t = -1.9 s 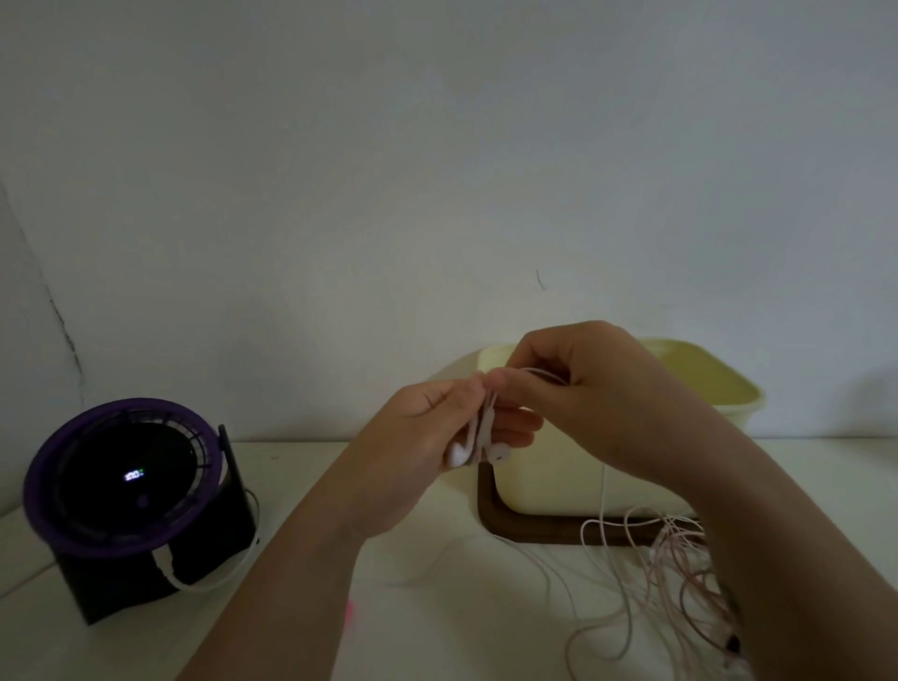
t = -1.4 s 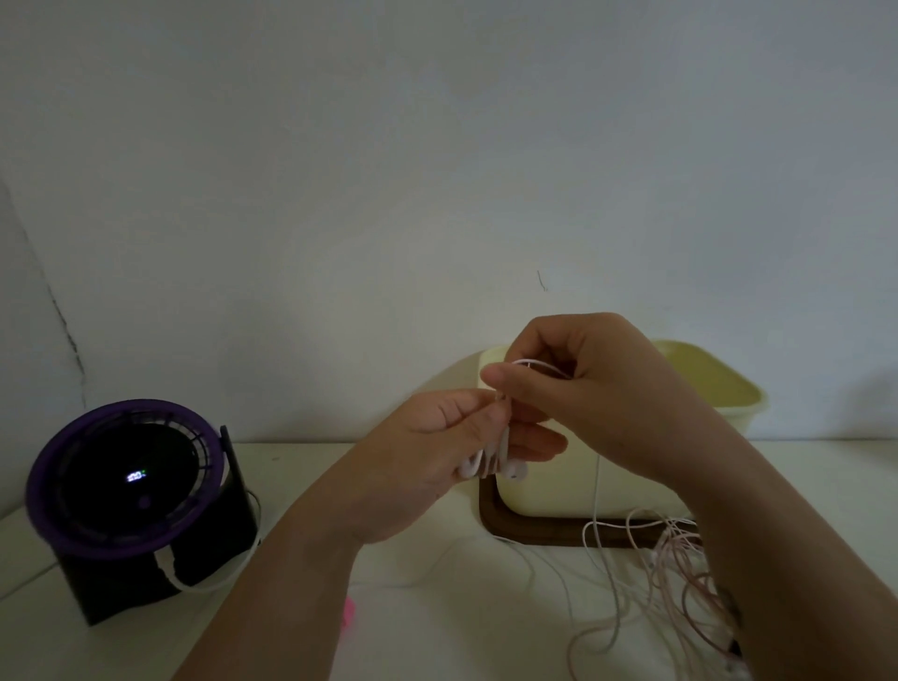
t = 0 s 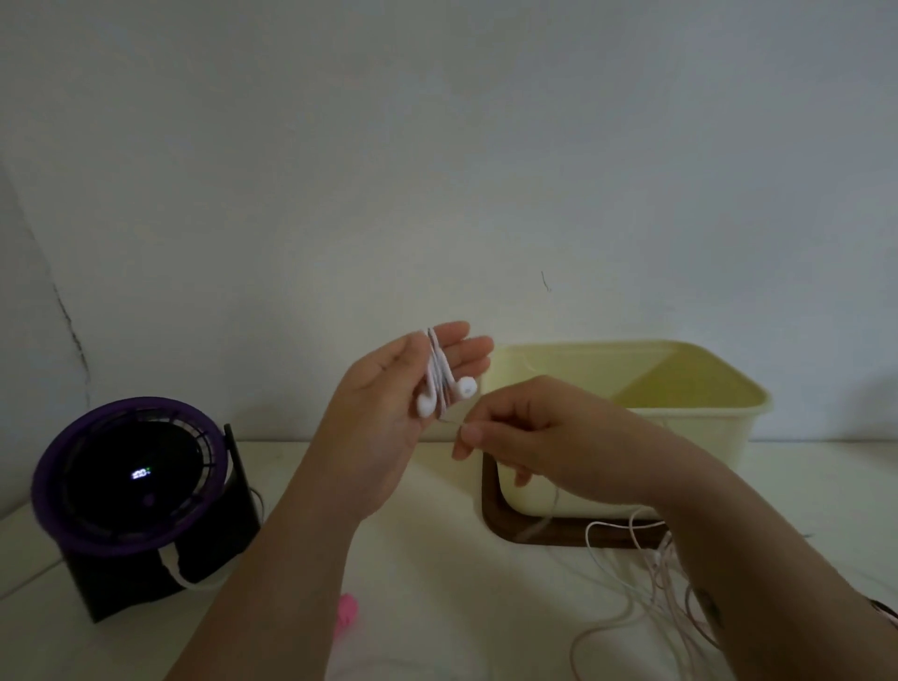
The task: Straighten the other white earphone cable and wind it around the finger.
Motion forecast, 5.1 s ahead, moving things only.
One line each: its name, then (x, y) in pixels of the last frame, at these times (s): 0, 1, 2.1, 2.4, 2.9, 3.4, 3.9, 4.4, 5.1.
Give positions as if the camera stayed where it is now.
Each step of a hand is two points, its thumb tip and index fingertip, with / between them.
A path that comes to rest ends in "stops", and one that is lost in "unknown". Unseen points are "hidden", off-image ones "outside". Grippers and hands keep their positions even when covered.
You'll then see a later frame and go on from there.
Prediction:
white earphones: (441, 376) (470, 415) (473, 423) (467, 395) (480, 407) (478, 395) (475, 402) (472, 398) (479, 436)
left hand: (418, 334)/(470, 332) (463, 359)/(506, 394) (485, 370)/(523, 419) (449, 342)/(458, 388) (461, 352)/(471, 407) (450, 340)/(481, 390) (460, 348)/(497, 382) (477, 362)/(527, 362) (489, 398)/(537, 395)
right hand: (456, 425)/(454, 460) (493, 354)/(493, 398) (484, 356)/(500, 390) (481, 360)/(473, 380) (478, 410)/(476, 414) (478, 384)/(480, 402) (466, 385)/(468, 410) (468, 373)/(474, 386) (493, 414)/(486, 407)

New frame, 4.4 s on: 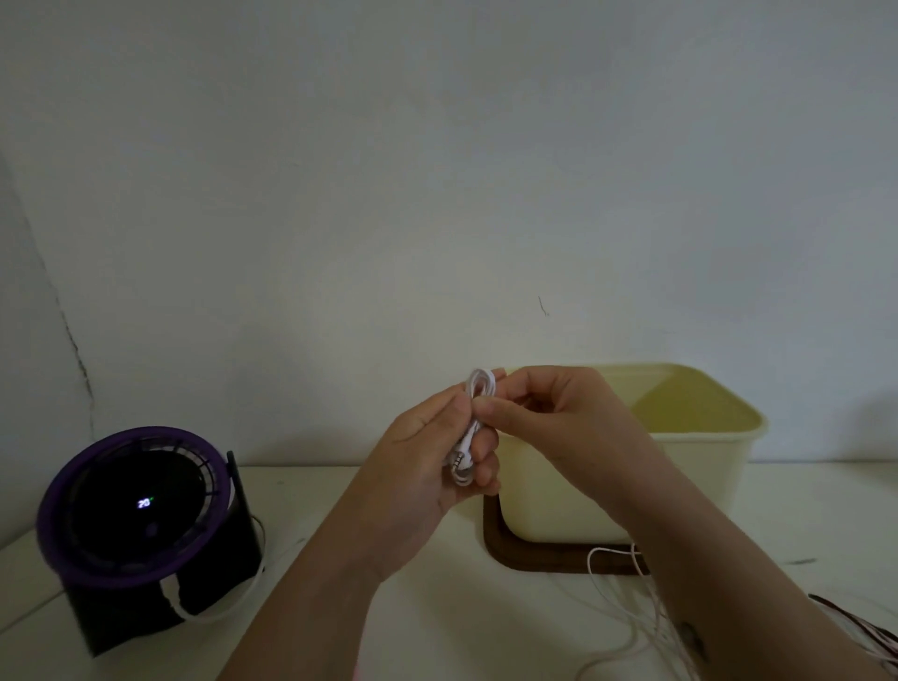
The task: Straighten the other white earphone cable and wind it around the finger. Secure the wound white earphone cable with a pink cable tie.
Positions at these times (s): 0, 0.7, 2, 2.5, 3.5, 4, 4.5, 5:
white earphones: (471, 427) (479, 465) (291, 574) (321, 617) (322, 619) (318, 616) (339, 469) (520, 378)
pink cable tie: (352, 648) (352, 648) (352, 648) (352, 649) (337, 678) (395, 610) (437, 481) (554, 394)
left hand: (476, 392)/(524, 391) (488, 428)/(534, 424) (289, 588)/(306, 616) (325, 625)/(295, 677) (324, 625)/(305, 666) (319, 628)/(299, 678) (344, 475)/(382, 487) (527, 382)/(543, 409)
right hand: (467, 402)/(473, 416) (492, 444)/(485, 437) outside/(369, 640) (342, 675)/(346, 677) outside (376, 641)/(376, 649) (417, 514)/(411, 476) (526, 406)/(530, 389)

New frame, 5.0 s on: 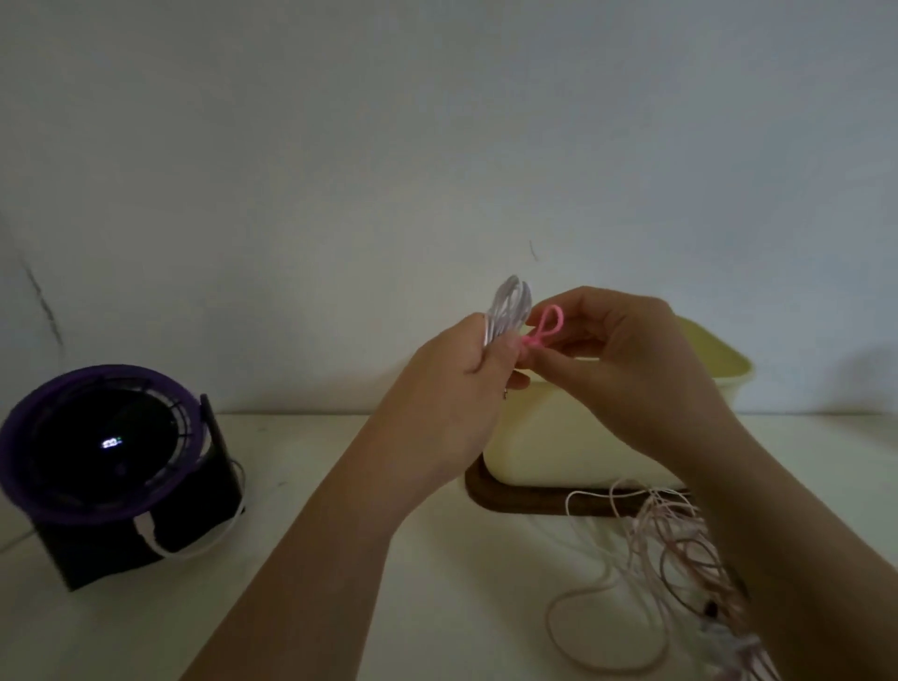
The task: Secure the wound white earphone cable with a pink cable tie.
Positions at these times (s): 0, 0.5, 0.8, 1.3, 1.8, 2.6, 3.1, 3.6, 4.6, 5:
white earphones: (505, 315) (495, 380) (530, 449) (496, 417) (482, 380) (519, 449) (480, 377) (479, 341) (530, 447) (543, 425)
pink cable tie: (540, 331) (584, 337) (490, 397) (479, 396) (497, 390) (519, 486) (482, 411) (480, 381) (527, 463) (544, 441)
left hand: (512, 318)/(529, 349) (499, 387)/(515, 427) (556, 431)/(561, 462) (514, 418)/(519, 431) (498, 377)/(512, 397) (522, 451)/(519, 501) (470, 368)/(483, 413) (465, 340)/(484, 347) (538, 450)/(526, 457) (551, 462)/(541, 439)
right hand: (511, 344)/(515, 326) (567, 330)/(559, 326) (496, 379)/(467, 370) (500, 398)/(483, 405) (499, 388)/(491, 380) (501, 463)/(485, 461) (503, 395)/(481, 404) (504, 381)/(497, 402) (526, 423)/(521, 428) (549, 411)/(551, 410)

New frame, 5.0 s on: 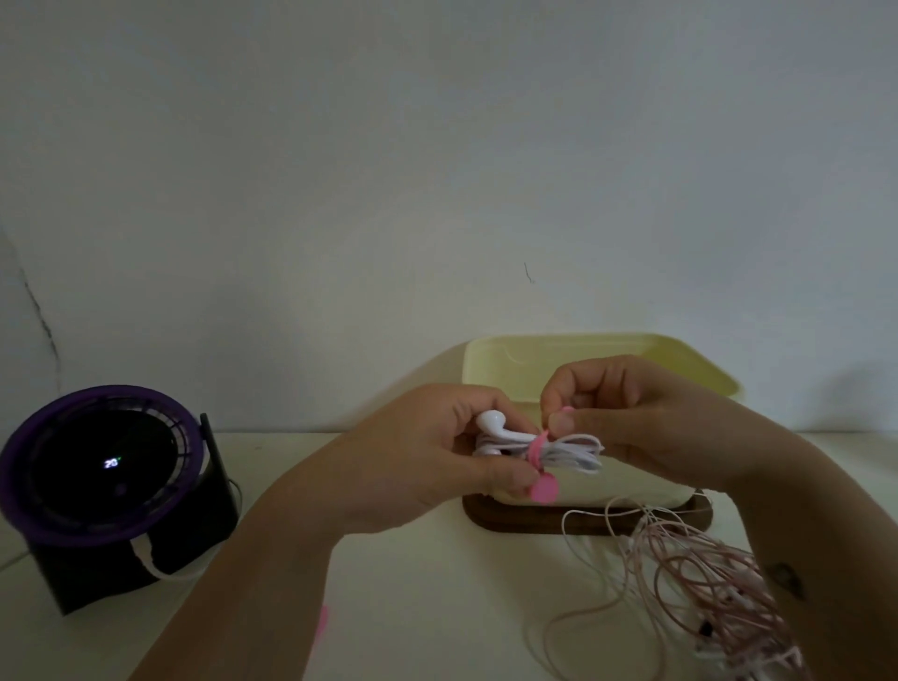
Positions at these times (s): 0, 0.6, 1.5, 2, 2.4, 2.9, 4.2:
white earphones: (539, 448) (515, 383) (483, 356) (496, 348) (482, 351) (491, 382) (486, 401)
pink cable tie: (540, 463) (527, 406) (504, 370) (507, 366) (503, 368) (508, 376) (508, 402)
left hand: (547, 484)/(537, 461) (533, 417)/(528, 375) (505, 367)/(487, 358) (489, 360)/(501, 351) (498, 355)/(486, 351) (497, 375)/(517, 375) (496, 387)/(511, 397)
right hand: (544, 434)/(547, 433) (551, 391)/(532, 397) (515, 370)/(505, 379) (528, 369)/(502, 373) (512, 362)/(494, 379) (499, 377)/(497, 389) (505, 392)/(500, 397)

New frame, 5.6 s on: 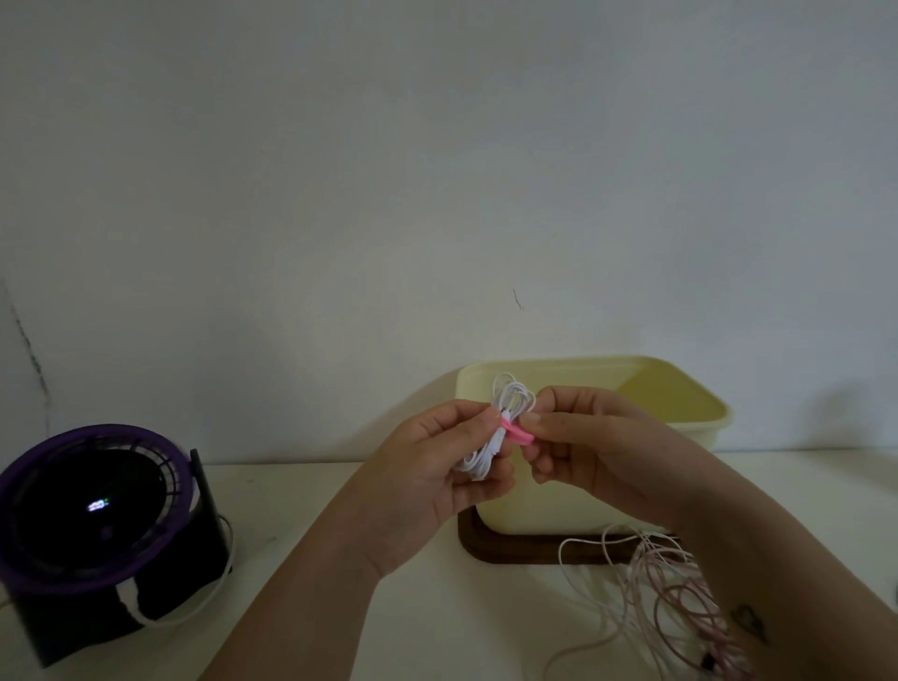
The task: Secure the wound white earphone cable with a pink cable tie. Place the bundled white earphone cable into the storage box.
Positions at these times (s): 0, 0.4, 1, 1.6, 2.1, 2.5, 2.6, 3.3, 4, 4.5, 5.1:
white earphones: (497, 425) (500, 453) (575, 374) hidden hidden hidden hidden hidden hidden hidden hidden
pink cable tie: (516, 431) (523, 456) (583, 383) hidden hidden hidden hidden hidden hidden hidden hidden
white earphones: (610, 549) (610, 549) (610, 549) (610, 549) (610, 549) (638, 565) (646, 564) (671, 481) (688, 583) (719, 471) (719, 31)
tangle of pink and red cables: (676, 612) (676, 612) (676, 612) (676, 612) (676, 612) outside outside outside outside outside (719, 495)
left hand: (499, 420)/(521, 429) (509, 434)/(522, 452) (509, 450)/(509, 409) (537, 490)/(546, 452) outside/(616, 665) (475, 642)/(532, 647) (467, 595)/(526, 605) (402, 264)/(440, 227) (435, 503)/(469, 509) (509, 523)/(514, 505) (687, 280)/(714, 302)
right hand: (520, 428)/(522, 436) (519, 418)/(503, 417) (591, 360)/(596, 361) (598, 447)/(586, 440) outside outside (780, 630)/(748, 626) (704, 465)/(722, 497) (798, 627)/(786, 649) (747, 429)/(749, 449) outside

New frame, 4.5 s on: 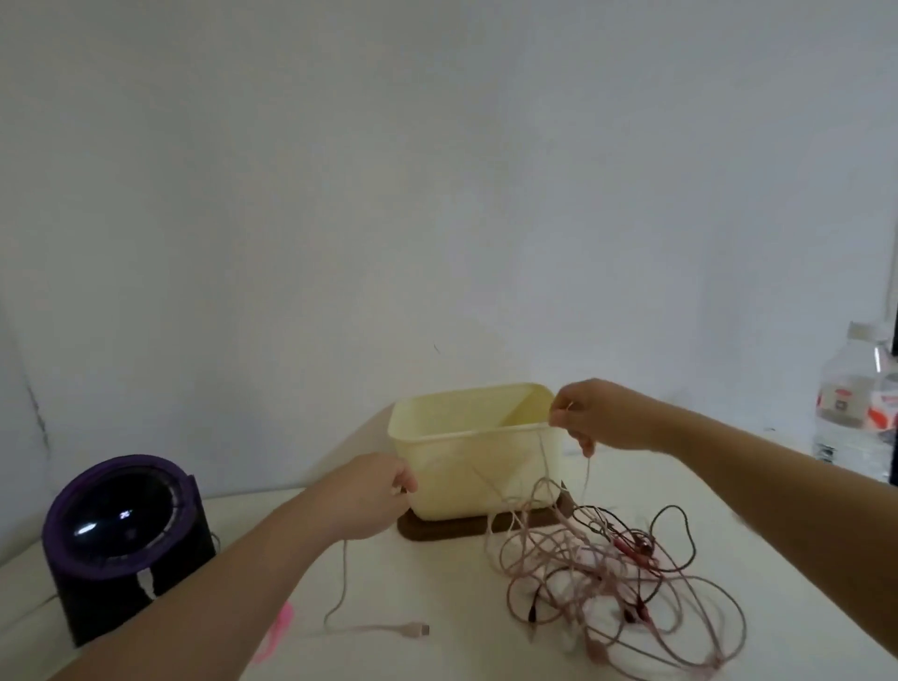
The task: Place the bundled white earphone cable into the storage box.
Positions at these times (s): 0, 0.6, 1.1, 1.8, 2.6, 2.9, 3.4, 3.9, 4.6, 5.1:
white earphones: (575, 456) (527, 185) (566, 241) (537, 292) (494, 327) (518, 264) (501, 275) (463, 259) (397, 339) (449, 301)
tangle of pink and red cables: (610, 579) (489, 459) (478, 462) (479, 445) (478, 463) (487, 493) (486, 518) (486, 518) (473, 525) (492, 510)
left hand: (412, 486)/(420, 480) (497, 333)/(511, 345) (465, 354)/(485, 380) (400, 357)/(420, 368) (440, 324)/(446, 311) (468, 393)/(464, 375) (522, 385)/(536, 398) (380, 233)/(397, 236) (356, 197)/(364, 163) (311, 260)/(324, 235)
right hand: (548, 416)/(554, 429) (541, 157)/(536, 172) (571, 239)/(563, 238) (537, 280)/(526, 292) (491, 324)/(485, 342) (500, 237)/(482, 253) (488, 238)/(468, 256) (530, 257)/(522, 270) (419, 435)/(419, 445) (527, 271)/(513, 307)

